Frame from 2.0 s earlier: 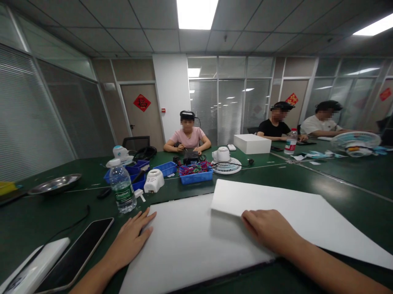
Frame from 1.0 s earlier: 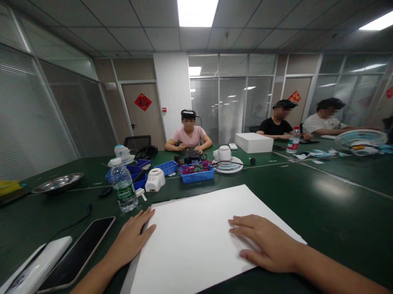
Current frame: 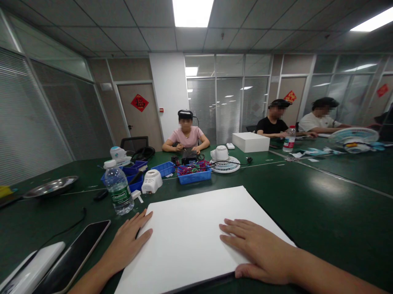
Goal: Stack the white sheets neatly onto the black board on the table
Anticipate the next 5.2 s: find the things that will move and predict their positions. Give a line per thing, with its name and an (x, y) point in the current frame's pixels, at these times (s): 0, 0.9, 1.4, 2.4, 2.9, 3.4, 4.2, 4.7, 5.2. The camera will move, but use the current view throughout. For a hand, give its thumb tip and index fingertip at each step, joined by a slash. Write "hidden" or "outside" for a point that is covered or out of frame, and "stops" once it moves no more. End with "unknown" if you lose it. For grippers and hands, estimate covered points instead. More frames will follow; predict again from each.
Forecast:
black board: (209, 278) (206, 274) (206, 258) (207, 248) (260, 222) (307, 199) (307, 187) (275, 211) (217, 241)
opaque white sheet: (201, 233) (201, 232) (201, 224) (204, 214) (252, 192) (297, 171) (295, 168) stops
left hand: (150, 229)/(151, 213) (150, 231)/(152, 214) (138, 232)/(149, 215) (154, 234)/(154, 214) (151, 230)/(148, 211) (151, 230)/(147, 213) (148, 232)/(146, 213) (148, 230)/(145, 214) (143, 221)/(148, 213)
right hand: (242, 284)/(220, 239) (239, 289)/(229, 282) (253, 270)/(243, 268) (251, 232)/(242, 227) unknown

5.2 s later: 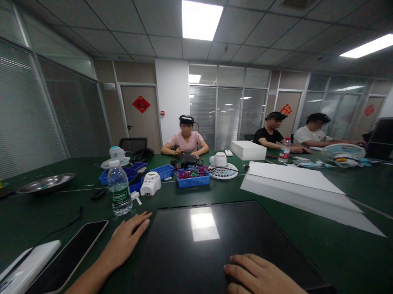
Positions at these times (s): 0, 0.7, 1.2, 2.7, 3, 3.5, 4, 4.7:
black board: (215, 245) (209, 237) stops
opaque white sheet: (292, 176) (292, 176) (292, 176) (298, 186) (330, 211) (287, 217) (215, 233) (208, 234)
translucent white sheet: (298, 198) (298, 198) (298, 198) (298, 198) (298, 198) (298, 198) (298, 198) (313, 192)
left hand: (148, 221)/(151, 214) (154, 225)/(155, 220) (157, 224)/(158, 218) (153, 227)/(155, 220) (145, 232)/(149, 224) (147, 230)/(150, 219) (157, 235)/(156, 217) (153, 228)/(159, 219)
right hand: outside/(219, 293) (286, 191)/(293, 184) (279, 185)/(286, 184) (288, 194)/(293, 197) (289, 211)/(294, 211) (259, 214)/(259, 216) (234, 290)/(225, 271) (278, 198)/(284, 192)

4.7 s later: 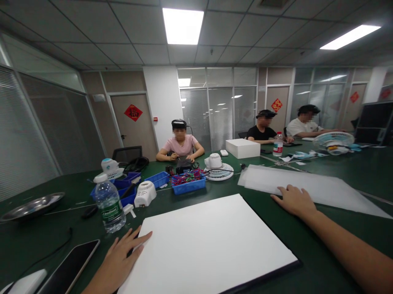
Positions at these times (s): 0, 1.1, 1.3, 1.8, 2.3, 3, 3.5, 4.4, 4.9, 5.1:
translucent white sheet: (304, 186) (206, 242) (200, 244) (201, 245) (201, 245) (201, 245) (201, 245) hidden hidden hidden
translucent white sheet: hidden (298, 186) (298, 186) (298, 186) (303, 192) (259, 219) (226, 239) (201, 244) stops
translucent white sheet: hidden hidden hidden hidden hidden hidden (294, 192) (294, 192) (310, 204) (318, 210)
left hand: (142, 245)/(149, 234) (143, 246)/(146, 230) (142, 249)/(143, 229) (137, 249)/(145, 235) (139, 248)/(146, 234) (137, 248)/(145, 234) (139, 247)/(145, 232) stops
right hand: (272, 195)/(278, 189) outside/(199, 290) (224, 257)/(212, 239) (265, 198)/(272, 185) (261, 200)/(267, 197) unknown

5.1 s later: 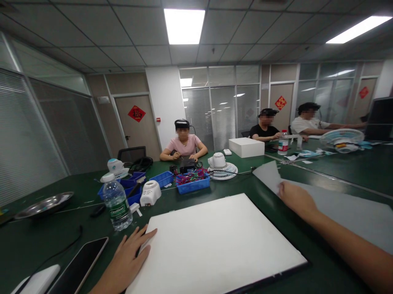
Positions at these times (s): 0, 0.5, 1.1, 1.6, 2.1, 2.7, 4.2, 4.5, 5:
black board: (270, 280) (270, 280) (270, 280) (270, 280) (274, 252) (199, 259) (302, 208) (301, 204) (256, 227)
translucent white sheet: (329, 208) (288, 216) (208, 238) (205, 241) (204, 236) (198, 226) hidden hidden (314, 198)
right hand: (282, 187)/(282, 190) (250, 205)/(247, 204) outside/(198, 289) (220, 283)/(204, 268) outside/(209, 284) (238, 272)/(221, 260) (324, 193)/(313, 184) (325, 190)/(314, 179) unknown

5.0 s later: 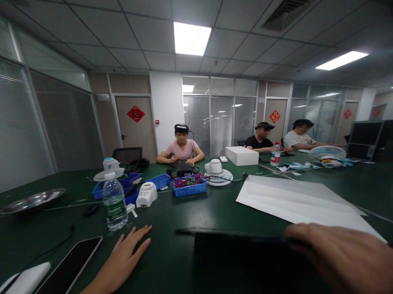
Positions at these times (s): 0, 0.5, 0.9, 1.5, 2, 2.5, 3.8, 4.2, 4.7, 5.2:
black board: (250, 228) (206, 249) (209, 248) stops
translucent white sheet: hidden hidden hidden hidden (294, 194) (294, 194) (309, 202) (307, 209) (217, 231) (198, 245)
translucent white sheet: (298, 203) (298, 203) (298, 204) (304, 199) (242, 238) (196, 245) (206, 247) (206, 247) (206, 247) hidden

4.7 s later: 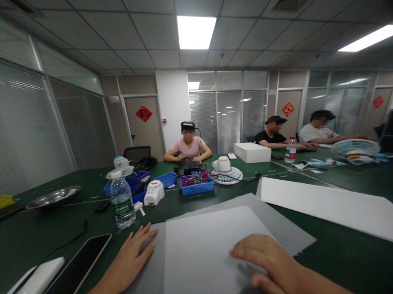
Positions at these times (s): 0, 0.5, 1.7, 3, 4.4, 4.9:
opaque white sheet: (322, 203) (322, 203) (322, 203) (322, 203) (223, 248) (209, 252)
translucent white sheet: hidden hidden (256, 248) (208, 250) hidden hidden
translucent white sheet: (227, 241) (205, 252) (168, 253) hidden hidden hidden
right hand: (252, 285)/(230, 256) (254, 266)/(244, 256) outside/(227, 280) (251, 255)/(240, 244) (252, 234)/(249, 236) (245, 261)/(251, 262)

